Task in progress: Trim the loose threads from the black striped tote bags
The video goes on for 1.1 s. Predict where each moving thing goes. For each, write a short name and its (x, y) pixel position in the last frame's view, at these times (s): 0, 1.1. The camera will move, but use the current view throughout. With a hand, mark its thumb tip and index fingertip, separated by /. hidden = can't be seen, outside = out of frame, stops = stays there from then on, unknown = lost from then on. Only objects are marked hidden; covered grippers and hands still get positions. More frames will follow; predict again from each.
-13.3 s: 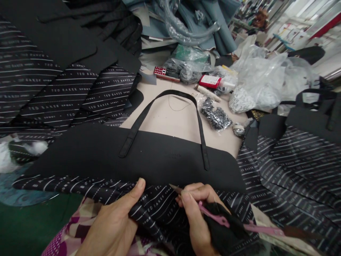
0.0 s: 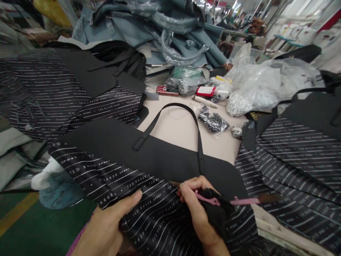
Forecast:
black striped tote bag: (155, 183) (151, 191)
pink-handled thread snips: (210, 201) (198, 215)
right hand: (184, 183)/(184, 197) (174, 192)/(174, 208)

